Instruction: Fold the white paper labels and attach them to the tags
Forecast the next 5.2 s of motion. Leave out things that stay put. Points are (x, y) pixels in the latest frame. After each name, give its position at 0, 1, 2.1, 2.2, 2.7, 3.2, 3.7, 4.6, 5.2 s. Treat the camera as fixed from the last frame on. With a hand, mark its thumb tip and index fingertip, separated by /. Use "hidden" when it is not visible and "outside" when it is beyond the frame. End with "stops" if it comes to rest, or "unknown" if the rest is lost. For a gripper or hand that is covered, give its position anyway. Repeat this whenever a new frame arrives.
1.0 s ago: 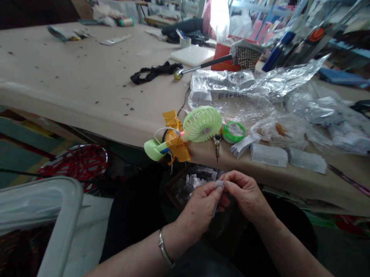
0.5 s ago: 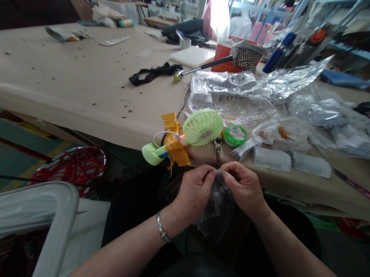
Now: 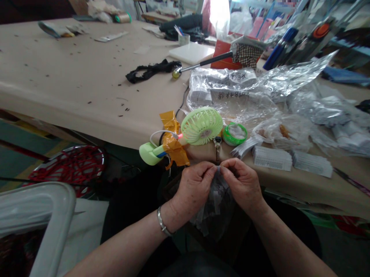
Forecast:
white paper labels: (217, 174) (202, 184) hidden hidden hidden hidden hidden hidden hidden
white paper labels: hidden hidden (245, 158) (243, 165) (227, 194) (224, 200) (235, 204) (247, 212) (247, 210)
left hand: (214, 169)/(219, 174) (211, 181)/(214, 176) (243, 178)/(244, 186) (240, 171)/(246, 181) (238, 180)/(239, 184) (234, 188)/(235, 192) (243, 189)/(245, 190) (256, 191)/(263, 197) (255, 194)/(258, 198)
right hand: (223, 169)/(221, 171) (242, 169)/(242, 157) (247, 169)/(244, 170) (248, 178)/(244, 179) (246, 155)/(244, 140) (283, 156)/(279, 156) (269, 175)/(265, 169) (253, 212)/(246, 214) (296, 182)/(307, 167)

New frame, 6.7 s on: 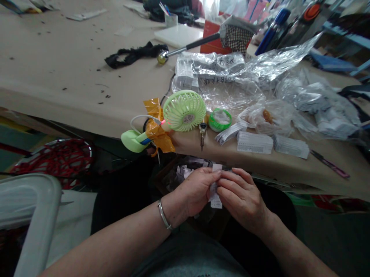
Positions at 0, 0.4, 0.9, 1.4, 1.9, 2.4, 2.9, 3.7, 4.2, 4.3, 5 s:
white paper labels: (216, 189) (216, 194) (210, 193) (209, 195) (202, 188) (199, 171) (201, 161) (200, 157) (190, 171) hidden hidden
left hand: (224, 170)/(227, 176) (226, 177)/(231, 184) (224, 182)/(223, 188) (223, 184)/(222, 193) (215, 178)/(215, 186) (206, 169)/(208, 179) (198, 156)/(203, 162) (199, 152)/(202, 159) (198, 168)/(201, 165) (197, 171)/(201, 170) (196, 184)/(202, 189)
right hand: (222, 194)/(216, 194) (223, 172)/(223, 172) (218, 178)/(213, 168) (218, 185)/(207, 174) (213, 175)/(209, 161) (203, 163)/(205, 167) (204, 157)/(204, 160) (204, 153)/(204, 156) (235, 145)/(228, 136) (233, 141)/(222, 130) (232, 145)/(227, 148)

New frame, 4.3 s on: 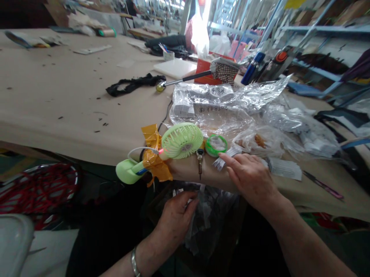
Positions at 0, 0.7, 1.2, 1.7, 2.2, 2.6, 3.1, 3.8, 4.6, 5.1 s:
white paper labels: hidden hidden hidden (230, 164) (230, 187) (226, 209) (226, 213) (232, 230) (225, 221) (229, 225)
left hand: (196, 200)/(200, 199) (195, 215)/(201, 221) (195, 216)/(201, 218) (203, 217)/(208, 220) (233, 191)/(236, 198) (236, 199)/(236, 200) (235, 204)/(239, 208) (243, 215)/(247, 218) (233, 207)/(236, 213) (237, 211)/(241, 215)
right hand: (230, 167)/(219, 157) (230, 171)/(225, 174) (239, 171)/(231, 164) (233, 180)/(229, 177) (238, 204)/(235, 207) (247, 187)/(245, 176) (257, 192)/(251, 190) (239, 238)/(233, 241) (282, 190)/(279, 187) (243, 235)/(238, 238)

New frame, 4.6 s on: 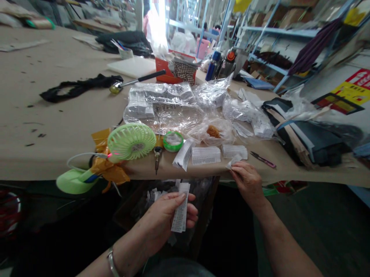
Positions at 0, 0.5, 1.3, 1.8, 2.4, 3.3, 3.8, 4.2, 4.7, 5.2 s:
white paper labels: (181, 208) (181, 210) (177, 213) (182, 230) (176, 220) (166, 219) (158, 192) (158, 188) (157, 184) (156, 190)
left hand: (188, 194)/(193, 199) (188, 196)/(193, 199) (185, 198)/(190, 205) (192, 214)/(195, 226) (186, 206)/(187, 218) (173, 202)/(179, 209) (159, 193)/(164, 196) (153, 183)/(159, 187) (153, 179)/(158, 185) (153, 186)/(158, 188)
right hand: (233, 171)/(230, 169) (191, 214)/(185, 218) (192, 211)/(190, 198) (193, 219)/(183, 210) (186, 202)/(180, 191) (175, 194)/(177, 196) (162, 188)/(165, 191) (162, 182)/(162, 185) (162, 178)/(162, 181) (170, 188)/(168, 183)

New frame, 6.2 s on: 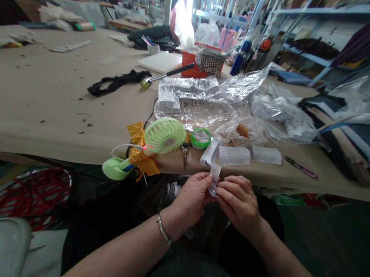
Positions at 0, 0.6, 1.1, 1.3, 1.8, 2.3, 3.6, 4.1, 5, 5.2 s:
white paper labels: (214, 179) (211, 189) (215, 194) (215, 195) (213, 196) (210, 197) (207, 214) (206, 225) (199, 216) (198, 216)
left hand: (217, 175)/(219, 178) (217, 181)/(220, 182) (227, 185)/(226, 187) (221, 184)/(224, 187) (218, 186)/(219, 188) (220, 189)/(219, 189) (217, 199)/(220, 210) (220, 214)/(219, 224) (212, 203)/(212, 211) (210, 201)/(211, 210)
right hand: (222, 194)/(216, 188) (234, 175)/(228, 172) (220, 202)/(213, 205) (240, 185)/(241, 171) (262, 174)/(259, 172) (215, 207)/(209, 209) (211, 193)/(212, 196) (218, 218)/(206, 207) (210, 201)/(203, 190) (209, 200)/(205, 187)

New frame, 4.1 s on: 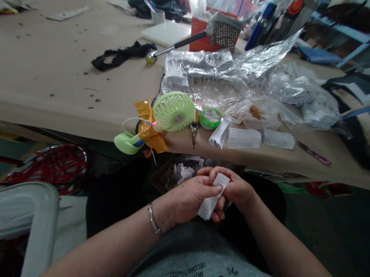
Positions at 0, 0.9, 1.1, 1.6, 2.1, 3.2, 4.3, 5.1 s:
white paper labels: (213, 197) (206, 190) (206, 190) (196, 181) (194, 160) (192, 157) hidden hidden
white paper label: hidden hidden hidden hidden hidden hidden (220, 133) (218, 166)
left hand: (228, 188)/(226, 197) (220, 179)/(219, 186) (218, 177)/(218, 186) (205, 171)/(206, 182) (191, 157)/(195, 160) (191, 152)/(195, 158) (200, 173)/(205, 176) (224, 157)/(226, 159)
right hand: (226, 191)/(213, 182) (217, 178)/(210, 168) (216, 176)/(212, 165) (201, 165)/(203, 169) (196, 156)/(197, 159) (197, 154)/(196, 156) (222, 155)/(220, 145) (234, 162)/(232, 150)

